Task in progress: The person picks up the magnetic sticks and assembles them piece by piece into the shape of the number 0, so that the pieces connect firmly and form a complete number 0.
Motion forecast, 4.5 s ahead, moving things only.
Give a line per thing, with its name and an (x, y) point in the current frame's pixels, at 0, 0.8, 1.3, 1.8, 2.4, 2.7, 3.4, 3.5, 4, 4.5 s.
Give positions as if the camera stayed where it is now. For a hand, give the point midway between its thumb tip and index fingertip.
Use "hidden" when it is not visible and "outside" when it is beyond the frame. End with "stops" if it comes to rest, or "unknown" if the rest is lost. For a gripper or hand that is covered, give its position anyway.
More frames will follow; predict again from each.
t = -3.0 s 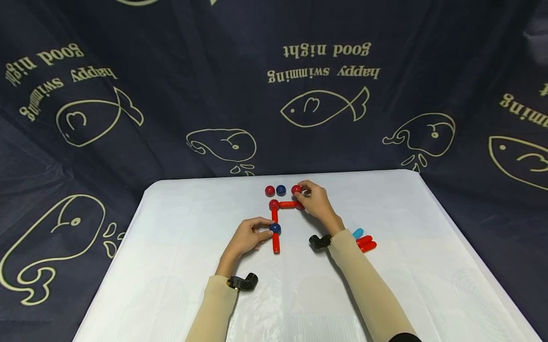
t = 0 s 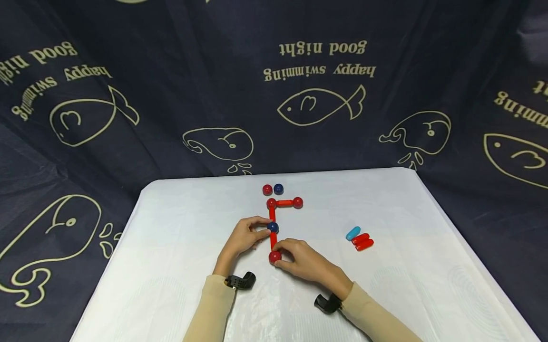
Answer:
light blue magnetic stick: (353, 233) (353, 233) (353, 233) (353, 233) (351, 230) (349, 230) (341, 227) (339, 228) (323, 231) (310, 237)
left hand: (272, 229) (270, 231) (275, 251) stops
right hand: (274, 260) (276, 256) (296, 245) (342, 230) (353, 231) (352, 231) (344, 229) (341, 230) (325, 232) (312, 239)

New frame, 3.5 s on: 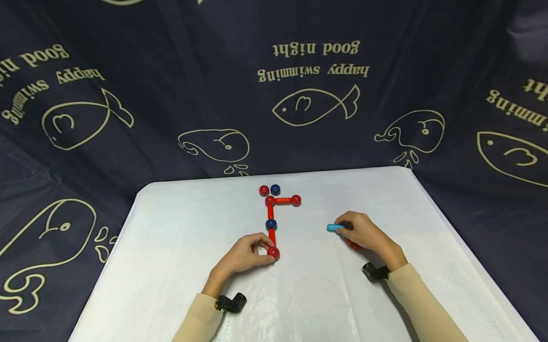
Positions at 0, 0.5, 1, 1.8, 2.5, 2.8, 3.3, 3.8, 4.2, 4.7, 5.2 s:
light blue magnetic stick: (336, 227) (320, 230) (307, 237) (293, 249) (288, 252) stops
right hand: (338, 229) (322, 232) (308, 239) (293, 252) (290, 253) (294, 250) (316, 245) (305, 221) (284, 196) (276, 188) (276, 188)

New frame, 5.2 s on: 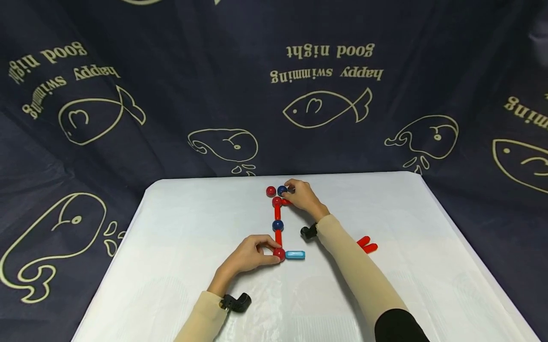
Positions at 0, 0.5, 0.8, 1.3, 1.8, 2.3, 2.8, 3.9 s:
dark blue magnetic ball: (282, 191) (282, 190) (284, 190) (289, 189) (296, 192) (304, 202) (308, 219) (319, 237)
right hand: (284, 190) (283, 189) (284, 190) (290, 187) (298, 192) (307, 204) (310, 219) (321, 240)

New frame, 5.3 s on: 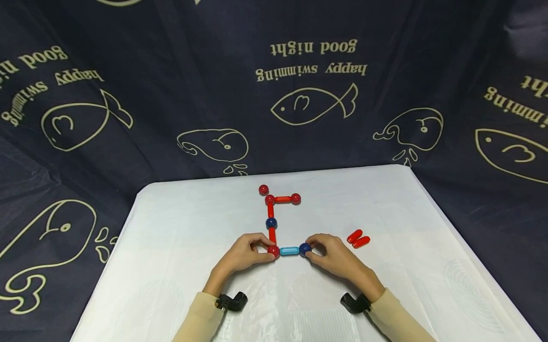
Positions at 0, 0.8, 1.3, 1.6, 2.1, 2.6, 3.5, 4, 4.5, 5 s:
red magnetic stick: (355, 236) (355, 236) (355, 236) (355, 236) (350, 232) (342, 227) (320, 220) (314, 221) (311, 224) (308, 226)
right hand: (306, 252) (310, 250) (334, 240) (351, 234) (348, 233) (338, 229) (319, 220) (313, 221) (310, 222) (308, 223)

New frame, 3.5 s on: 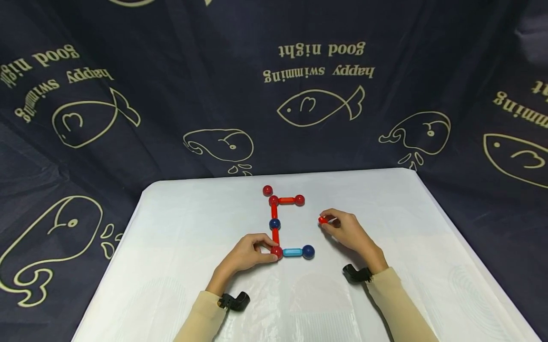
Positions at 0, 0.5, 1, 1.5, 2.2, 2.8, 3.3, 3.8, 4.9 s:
red magnetic stick: (325, 221) (318, 223) (316, 226) (312, 228) (307, 233) stops
right hand: (323, 222) (317, 223) (314, 224) (312, 224) (305, 228) (305, 230) (306, 231) (310, 245) (307, 250)

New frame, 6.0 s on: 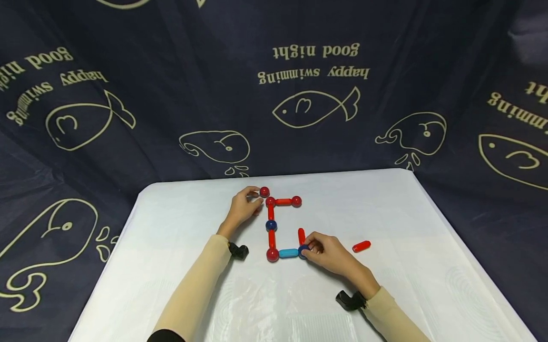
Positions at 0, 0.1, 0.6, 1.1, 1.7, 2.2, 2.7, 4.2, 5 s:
red magnetic ball: (264, 192) (264, 192) (264, 191) (263, 189) (277, 184) (293, 207) (299, 219) stops
left hand: (261, 195) (262, 193) (265, 190) (264, 189) (278, 185) (295, 209) (301, 221) (271, 220) (273, 225)

